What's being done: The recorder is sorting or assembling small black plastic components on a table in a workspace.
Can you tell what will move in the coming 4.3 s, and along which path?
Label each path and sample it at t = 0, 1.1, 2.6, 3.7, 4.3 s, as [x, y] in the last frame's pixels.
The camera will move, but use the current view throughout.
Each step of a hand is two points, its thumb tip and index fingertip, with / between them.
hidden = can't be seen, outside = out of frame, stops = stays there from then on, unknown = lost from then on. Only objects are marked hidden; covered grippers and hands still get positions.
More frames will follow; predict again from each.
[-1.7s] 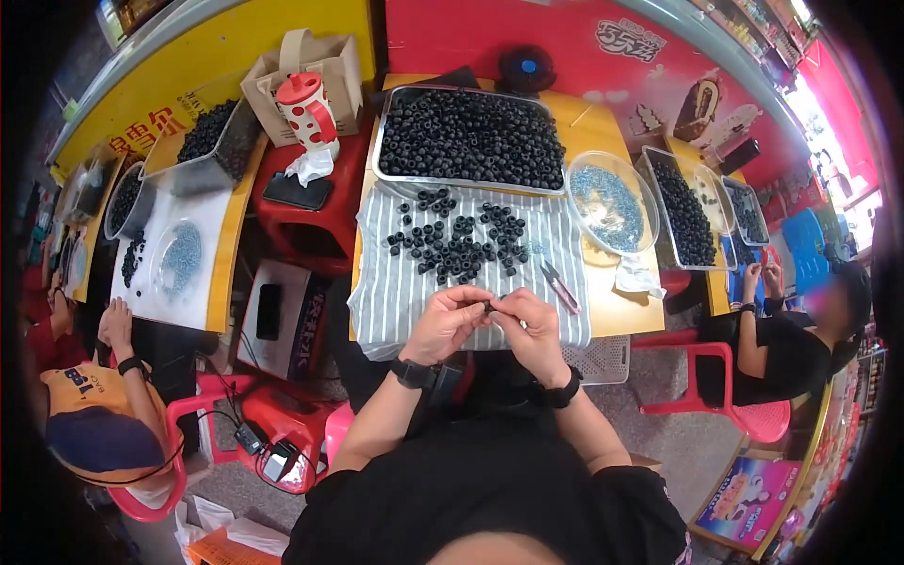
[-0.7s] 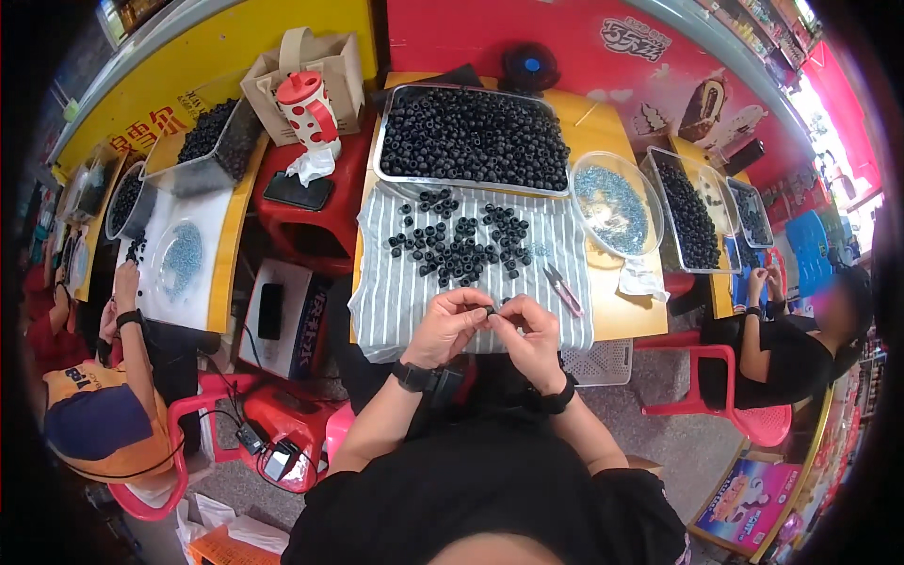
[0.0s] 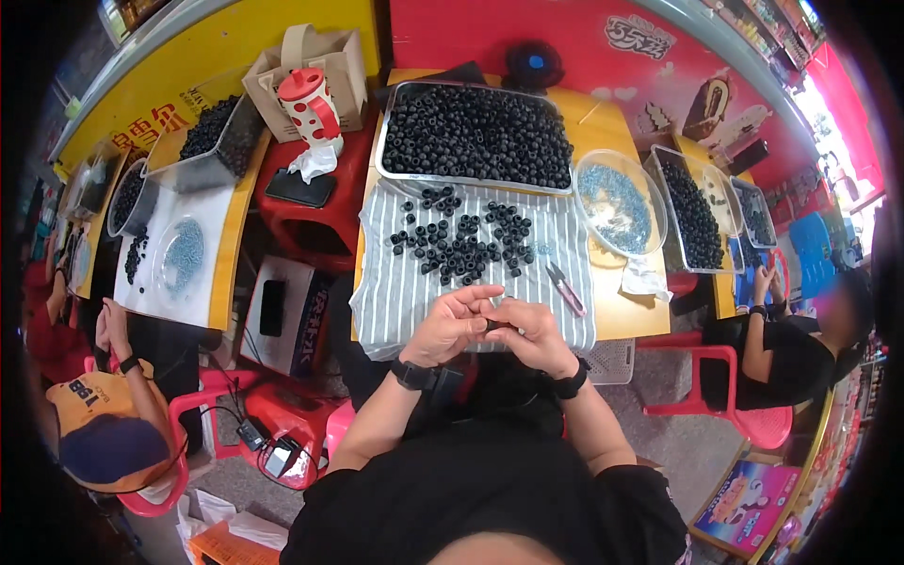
left hand: [483, 322]/[498, 290] [478, 307]/[495, 291] [477, 302]/[479, 289] [526, 294]/[530, 291] [524, 290]/[523, 299]
right hand: [491, 335]/[486, 316] [536, 268]/[537, 258] [537, 283]/[538, 281] [534, 297]/[533, 298] [537, 301]/[538, 300]

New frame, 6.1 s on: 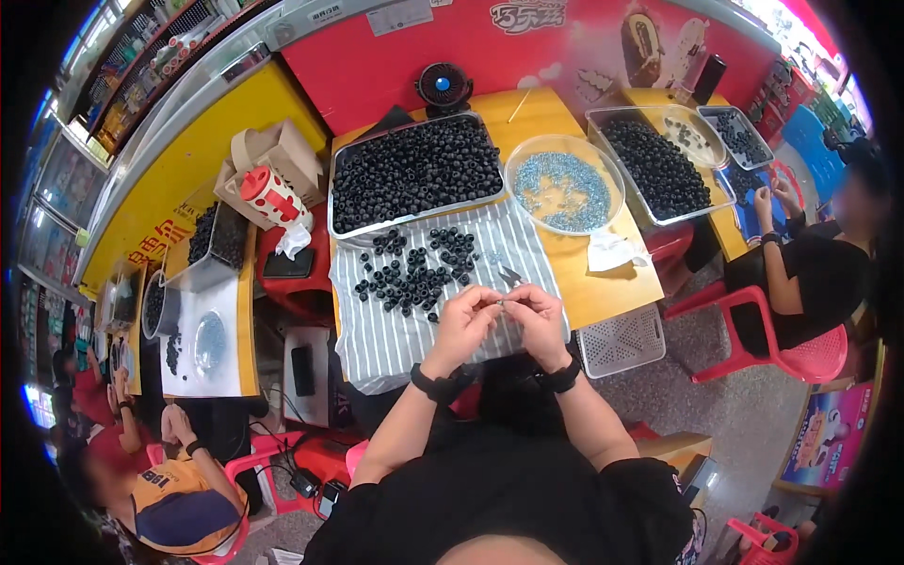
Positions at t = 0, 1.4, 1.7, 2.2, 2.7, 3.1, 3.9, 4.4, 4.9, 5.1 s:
small black plastic ring: hidden [442, 313] [448, 310] [451, 321] [455, 332] [456, 335] [447, 317] [450, 320] [453, 325] [453, 333]
left hand: [495, 302]/[500, 305] [440, 319]/[436, 311] [446, 314]/[445, 309] [458, 316]/[458, 303] [450, 335]/[451, 323] [451, 342]/[458, 326] [441, 322]/[445, 309] [444, 325]/[448, 313] [445, 328]/[449, 314] [448, 330]/[454, 302]
right hand: [508, 304]/[507, 303] [508, 306]/[510, 310] [487, 321]/[488, 320] [488, 325]/[490, 325] [464, 339]/[462, 336] [463, 336]/[467, 337] [476, 288]/[475, 281] [461, 325]/[455, 320] [459, 336]/[459, 325] [455, 343]/[446, 327]

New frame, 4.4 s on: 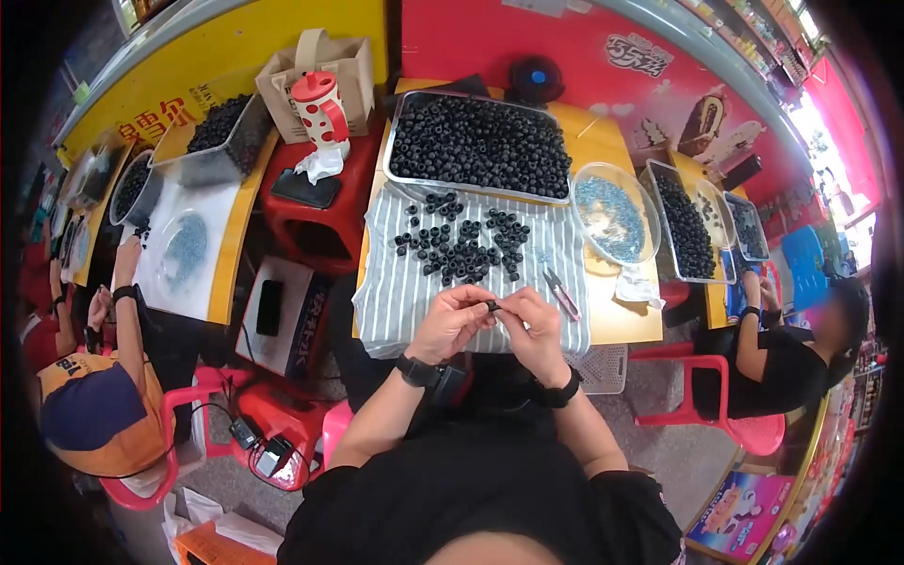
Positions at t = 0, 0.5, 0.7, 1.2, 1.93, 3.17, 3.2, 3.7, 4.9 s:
small black plastic ring: hidden hidden hidden hidden [513, 277] [490, 304] [491, 305] [495, 322] [491, 306]
left hand: [481, 307]/[488, 296] [481, 310]/[490, 298] [487, 313]/[497, 287] [485, 313]/[502, 293] [475, 300]/[489, 296] [482, 308]/[489, 295] [482, 308]/[488, 296] [487, 327]/[492, 317] [483, 309]/[488, 297]
right hand: [501, 312]/[501, 305] [495, 322]/[500, 312] [492, 328]/[488, 310] [521, 320]/[522, 308] [524, 286]/[522, 276] [508, 315]/[510, 308] [504, 316]/[507, 310] [496, 329]/[503, 324] [519, 262]/[516, 259]

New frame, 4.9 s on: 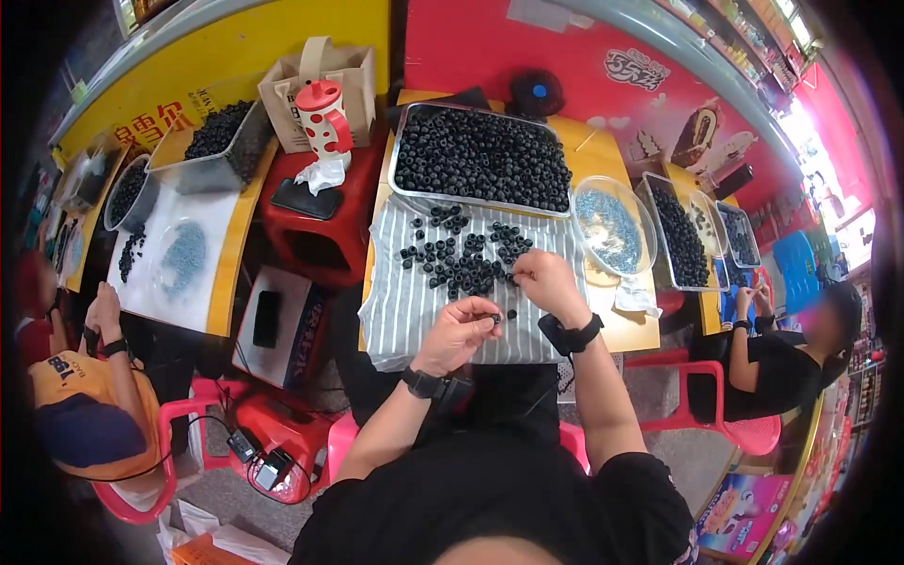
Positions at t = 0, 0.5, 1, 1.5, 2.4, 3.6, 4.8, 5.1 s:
small black plastic ring: [496, 318] [497, 320] [495, 319] [493, 317] [498, 320] [493, 315] [500, 327] [499, 345]
left hand: [487, 321]/[492, 309] [487, 322]/[493, 311] [485, 322]/[492, 311] [484, 320]/[490, 309] [488, 321]/[493, 310] [487, 318]/[491, 305] [492, 330]/[500, 312] [490, 345]/[506, 312]
right hand: [521, 274]/[518, 271] [517, 276]/[510, 271] [522, 276]/[519, 274] [538, 305]/[538, 303] [509, 325]/[510, 321] [542, 315]/[542, 312] [505, 335]/[505, 326] [500, 356]/[492, 341]

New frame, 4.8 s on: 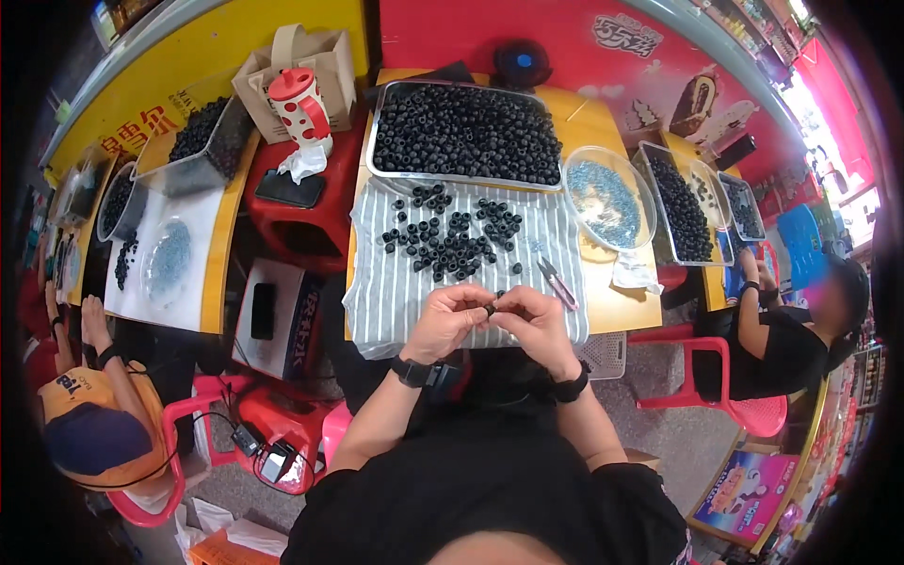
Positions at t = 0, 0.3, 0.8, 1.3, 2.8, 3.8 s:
small black plastic ring: [490, 309] [490, 328] hidden hidden hidden hidden
left hand: [483, 313]/[491, 293] [481, 329]/[498, 293] [479, 316]/[497, 290] [471, 296]/[484, 291] stops
right hand: [496, 318]/[495, 309] [490, 341]/[482, 325] [531, 310]/[532, 299] [565, 291]/[567, 277] [510, 218]/[506, 216] [537, 278]/[537, 270]

